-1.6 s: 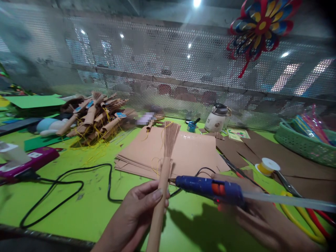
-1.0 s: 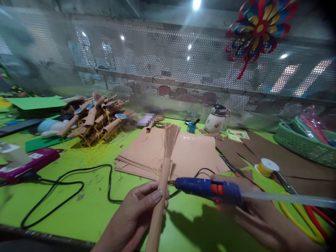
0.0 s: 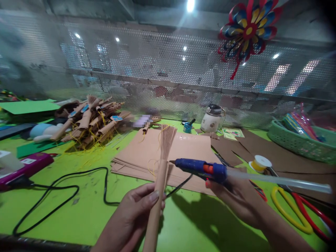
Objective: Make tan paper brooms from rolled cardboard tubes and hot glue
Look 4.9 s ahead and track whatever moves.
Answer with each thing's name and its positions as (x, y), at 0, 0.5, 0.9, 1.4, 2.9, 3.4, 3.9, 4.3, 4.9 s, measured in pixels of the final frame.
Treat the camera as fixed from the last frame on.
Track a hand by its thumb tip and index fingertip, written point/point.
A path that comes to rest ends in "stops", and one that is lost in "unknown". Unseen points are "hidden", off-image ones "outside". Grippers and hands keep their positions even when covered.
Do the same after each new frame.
tan paper broom: (160, 186) (158, 185) (158, 186) (158, 187) (165, 188) outside (197, 231) (197, 228) (196, 227)
blue hot glue gun: (204, 169) (204, 169) (205, 170) (207, 162) (200, 155) (200, 160) stops
left hand: (164, 195)/(162, 191) (159, 196)/(160, 190) (160, 195)/(161, 190) (159, 199)/(161, 193) (167, 203)/(164, 191) outside (184, 238)/(184, 233) (183, 234)/(181, 233) (182, 229)/(185, 226)
right hand: (208, 184)/(211, 193) (211, 184)/(211, 191) (211, 185)/(208, 190) (212, 174)/(213, 183) (202, 161)/(203, 156) (241, 242)/(230, 220) (223, 234)/(214, 226) (220, 232)/(208, 225) (215, 233)/(207, 226)

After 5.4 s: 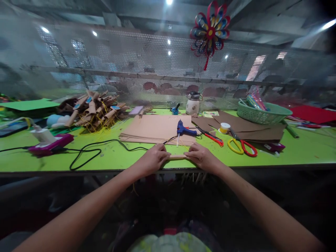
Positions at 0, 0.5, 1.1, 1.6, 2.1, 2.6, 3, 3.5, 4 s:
left hand: (170, 157)/(172, 159) (170, 157)/(172, 160) (171, 159)/(169, 164) (169, 160)/(170, 162) (168, 159)/(171, 161) (168, 160)/(169, 163) (167, 160)/(170, 163) (169, 158)/(164, 166) (167, 159)/(167, 159)
right hand: (187, 157)/(183, 157) (188, 160)/(180, 157) (187, 162)/(180, 158) (187, 165)/(180, 159) (187, 164)/(181, 159) (187, 163)/(180, 159) (187, 164)/(180, 159) (194, 154)/(189, 150) (196, 151)/(193, 151)

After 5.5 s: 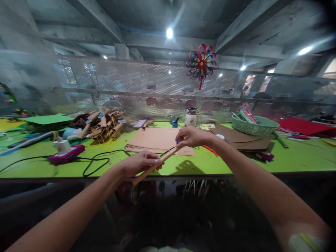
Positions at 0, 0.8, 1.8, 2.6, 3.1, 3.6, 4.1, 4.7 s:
tan paper broom: (160, 162) (147, 164) (141, 161) (150, 164) (159, 169) (163, 167) (162, 173) (167, 182)
yellow string: (133, 194) (155, 215) (157, 210) hidden hidden hidden hidden hidden
left hand: (162, 163)/(163, 168) (146, 166)/(151, 164) (143, 170)/(147, 165) (154, 172)/(155, 167) (163, 180)/(165, 182) (167, 188)/(165, 187) (163, 195)/(163, 189) (162, 200)/(165, 192)
right hand: (177, 147)/(176, 144) (156, 198)/(157, 208) (158, 198)/(155, 193) (158, 193)/(154, 195) (163, 198)/(156, 202) (168, 162)/(162, 150) (171, 146)/(168, 143) (168, 155)/(173, 157)

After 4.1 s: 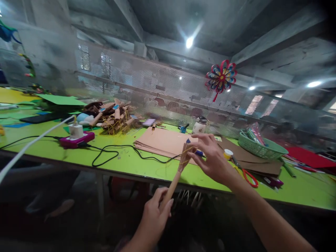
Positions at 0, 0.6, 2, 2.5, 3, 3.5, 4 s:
tan paper broom: (177, 178) (179, 188) (184, 191) (183, 189) (176, 183) (169, 180) (168, 178)
yellow string: hidden hidden (167, 188) (175, 189) hidden hidden hidden
left hand: (172, 201)/(172, 195) (171, 206)/(174, 198) (173, 211)/(173, 203) (173, 211)/(175, 202) (172, 207)/(170, 197) (167, 200)/(165, 192) (169, 197)/(166, 188)
right hand: (192, 152)/(189, 148) (184, 160)/(188, 163) (144, 141)/(130, 132) (198, 157)/(197, 162) (203, 142)/(202, 149) (273, 157)/(267, 150) (216, 175)/(208, 173)

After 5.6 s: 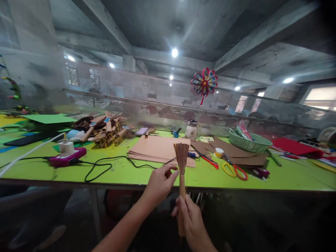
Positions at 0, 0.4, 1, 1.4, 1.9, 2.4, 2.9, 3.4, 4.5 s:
tan paper broom: (182, 188) (181, 192) (182, 195) (180, 195) (173, 182) (170, 185) (164, 175) (165, 161) (173, 162)
yellow string: (175, 157) (149, 199) (145, 206) (154, 212) (167, 220) (159, 221) (158, 206) (175, 192) (203, 179)
left hand: (178, 170)/(179, 169) (155, 161)/(160, 165) (154, 171)/(158, 181) (178, 193)/(179, 206) (171, 189)/(175, 201) (165, 183)/(173, 181) (166, 164)/(167, 162) (164, 159)/(167, 160) (171, 166)/(171, 170)
right hand: (182, 199)/(175, 208) (181, 201)/(177, 210) (183, 206)/(176, 216) (180, 204)/(175, 216) (174, 197)/(169, 200) (173, 194)/(165, 201) (167, 179)/(162, 187) (173, 174)/(172, 182) (190, 166)/(193, 171)

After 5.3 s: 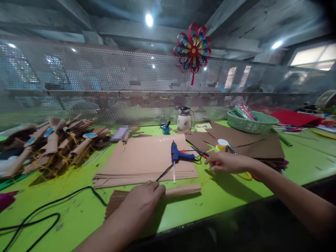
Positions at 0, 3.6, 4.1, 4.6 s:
tan paper broom: (156, 194) (151, 203) stops
yellow string: (207, 178) (193, 161) hidden hidden
left hand: (156, 199)/(160, 203) (117, 134)/(116, 134) unknown
right hand: (211, 171)/(205, 168) (188, 144)/(188, 152) (184, 150)/(185, 158) (182, 155)/(182, 160)

